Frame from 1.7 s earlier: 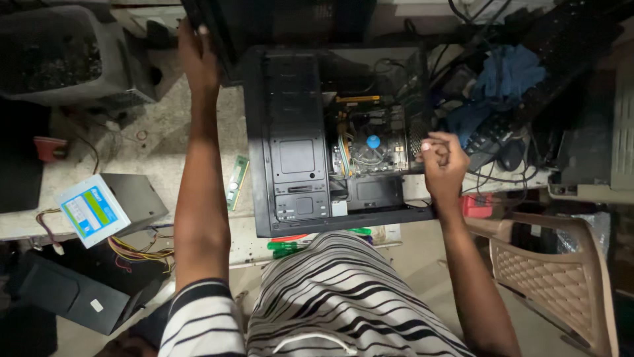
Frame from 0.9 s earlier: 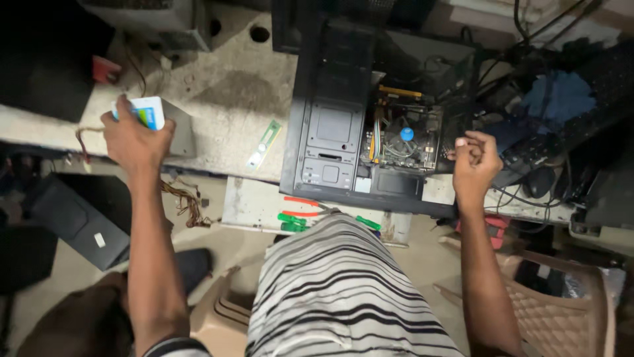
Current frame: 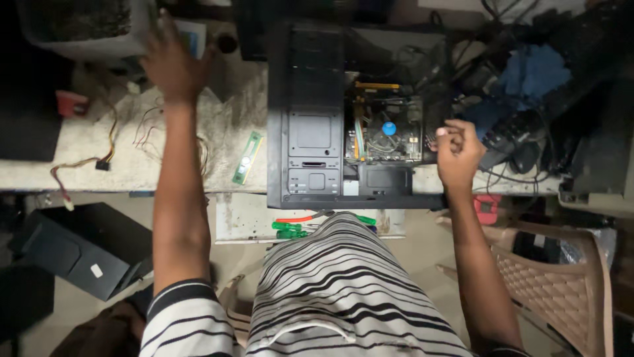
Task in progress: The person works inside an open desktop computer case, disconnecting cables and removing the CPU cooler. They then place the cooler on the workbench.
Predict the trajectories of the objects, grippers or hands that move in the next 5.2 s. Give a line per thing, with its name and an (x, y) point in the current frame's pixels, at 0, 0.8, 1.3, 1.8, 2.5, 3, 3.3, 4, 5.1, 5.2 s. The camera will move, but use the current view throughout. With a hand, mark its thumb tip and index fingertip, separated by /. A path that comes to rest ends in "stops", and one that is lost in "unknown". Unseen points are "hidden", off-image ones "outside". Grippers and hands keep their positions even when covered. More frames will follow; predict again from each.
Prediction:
green RAM stick: (248, 158) (249, 144) (248, 142) (211, 101) (174, 39) (178, 39) stops
open black computer case: (357, 117) (357, 117) (357, 117) (357, 117) (357, 117) (357, 117) (357, 117) (349, 103) (336, 104) (333, 104)
left hand: (211, 42)/(160, 6) (250, 162)/(238, 157) (252, 153)/(240, 155) (217, 112)/(212, 120) (176, 53)/(161, 38) (173, 52)/(169, 50) (169, 47)/(163, 32) (281, 131)/(260, 102) (263, 130)/(240, 104) (261, 128)/(237, 101)
right hand: (441, 129)/(446, 123) (436, 117)/(441, 112) (433, 118)/(438, 113) (433, 120)/(439, 113) (433, 127)/(441, 120) (433, 126)/(440, 119) (434, 126)/(440, 119) (429, 121)/(439, 102) (418, 117)/(423, 96) (416, 118)/(420, 97)

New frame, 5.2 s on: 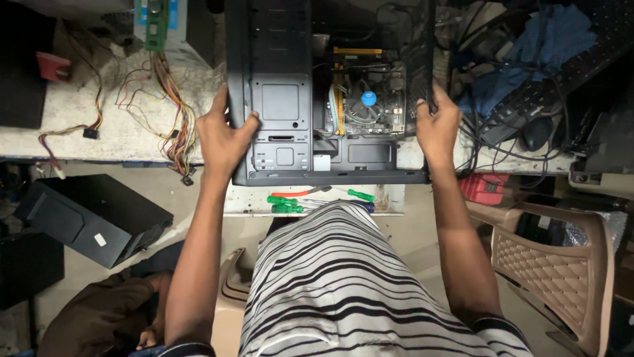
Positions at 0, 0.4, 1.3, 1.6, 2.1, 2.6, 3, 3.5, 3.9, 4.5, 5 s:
black SATA cable: hidden hidden hidden hidden (338, 66) (373, 15) (437, 18) (357, 51) (390, 25) (408, 19) (397, 28)
left hand: (252, 113)/(225, 82) (249, 114)/(223, 84) (329, 71)/(318, 23) (322, 73)/(316, 27) (323, 74)/(313, 25) (323, 71)/(318, 29) (324, 69)/(319, 27) (383, 47)/(378, 37) (399, 1)/(391, 11) (420, 24)/(407, 34) (413, 26)/(403, 35)
right hand: (422, 100)/(428, 76) (422, 100)/(426, 76) (350, 67)/(353, 50) (334, 45)/(333, 40) (336, 45)/(332, 33) (369, 9)/(371, 8) outside (366, 65)/(358, 46) (356, 74)/(357, 69) (381, 47)/(368, 30) (377, 44)/(364, 28)

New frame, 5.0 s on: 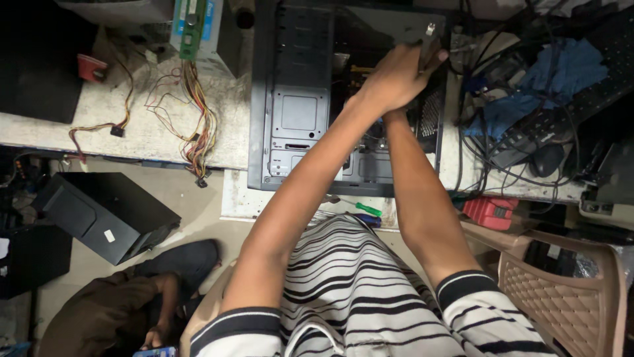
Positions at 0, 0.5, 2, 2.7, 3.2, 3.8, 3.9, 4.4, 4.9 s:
black SATA cable: (424, 52) (420, 51) (419, 57) (416, 64) (418, 67) (414, 72) (412, 73) (407, 74) (413, 78)
left hand: (443, 54)/(432, 61) (435, 55)/(432, 52) (433, 65)/(427, 64) (432, 71)/(427, 68) (438, 68)/(431, 63) (435, 80)/(433, 69) (432, 81)/(432, 65) (425, 82)/(414, 82) (428, 85)/(418, 85)
right hand: (401, 64)/(389, 48) (398, 67)/(386, 51) (419, 57)/(404, 43) (423, 60)/(401, 61) (419, 62)/(396, 58) (379, 80)/(383, 60) (379, 80)/(381, 61) (369, 86)/(372, 71) (416, 69)/(392, 69)

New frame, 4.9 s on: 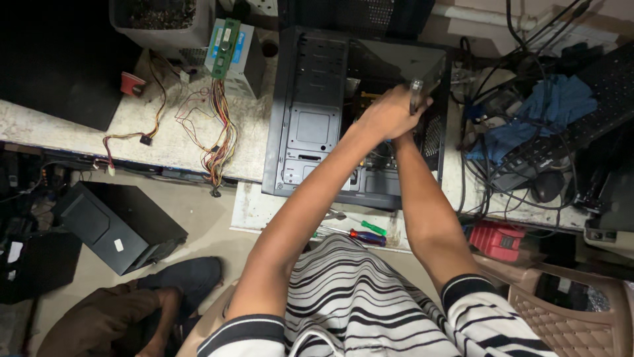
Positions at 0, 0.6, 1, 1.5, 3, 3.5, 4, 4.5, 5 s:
black SATA cable: (414, 101) (404, 99) (375, 97) (398, 135) (232, 49) (235, 46) (239, 37) (256, 146) (256, 111)
left hand: (427, 105)/(418, 106) (423, 94)/(426, 82) (384, 79)/(405, 31) (376, 81)/(385, 49) (215, 64)/(214, 68) (214, 59)/(207, 61) (219, 49)/(211, 54) (244, 187)/(244, 193) (247, 144)/(242, 151)
right hand: (418, 95)/(396, 94) (387, 112)/(392, 96) (420, 115)/(427, 92) (405, 138)/(398, 128) (361, 165)/(366, 148) (362, 167)/(366, 152) (362, 163)/(366, 151) (360, 160)/(364, 148) (355, 171)/(359, 161)

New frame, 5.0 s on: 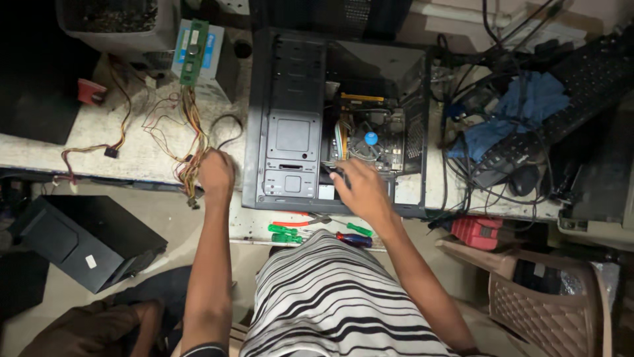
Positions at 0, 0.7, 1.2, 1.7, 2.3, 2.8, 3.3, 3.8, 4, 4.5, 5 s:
black SATA cable: (228, 118) (222, 102) stops
black SATA cable: hidden hidden (323, 167) (318, 169) (322, 170) (342, 161) (407, 110) (402, 69) (407, 67) (413, 63) (415, 62)
left hand: (223, 150)/(218, 157) (226, 177)/(223, 169) (284, 159)/(284, 149) (306, 157)/(308, 144) (308, 159)/(309, 146) (290, 144)/(291, 139) (345, 123)/(345, 98) (401, 90)/(383, 88) (407, 88)/(388, 85) (408, 85)/(389, 83) (408, 81)/(388, 81)
right hand: (334, 176)/(338, 165) (364, 139)/(362, 137) (331, 173)/(325, 166) (328, 192)/(330, 187) (339, 192)/(344, 187) (358, 158)/(362, 159) (432, 90)/(428, 96) (396, 90)/(396, 79) (361, 110)/(367, 102) (354, 111)/(360, 105) (344, 113)/(352, 105)

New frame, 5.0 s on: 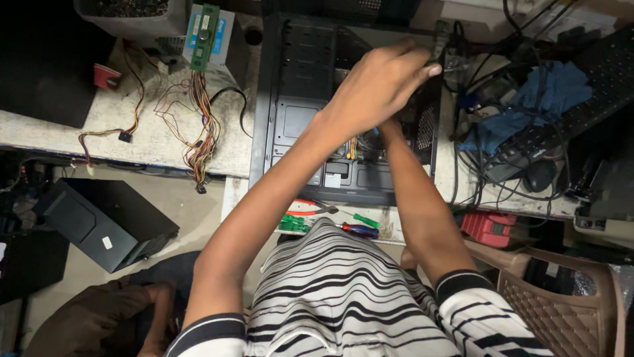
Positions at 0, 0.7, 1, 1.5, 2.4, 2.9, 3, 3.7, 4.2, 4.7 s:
black SATA cable: (439, 50) (432, 50) (430, 32) (425, 38) (343, 85) (353, 90) (355, 89) (379, 84) (293, 140) (248, 153)
left hand: (436, 71)/(414, 70) (425, 72)/(409, 69) (421, 57)/(411, 51) (417, 63)/(411, 55) (353, 141)/(361, 120) (354, 146)/(374, 122) (356, 147)/(377, 127) (384, 147)/(370, 128) (282, 125)/(293, 125) (250, 159)/(247, 157)
right hand: (360, 103)/(369, 95) (359, 99)/(370, 91) (358, 102)/(369, 94) (357, 96)/(371, 87) (373, 97)/(385, 94) (379, 142)/(372, 152) (377, 146)/(372, 156) (363, 156)/(368, 150) (351, 171)/(356, 145) (348, 169)/(353, 151)

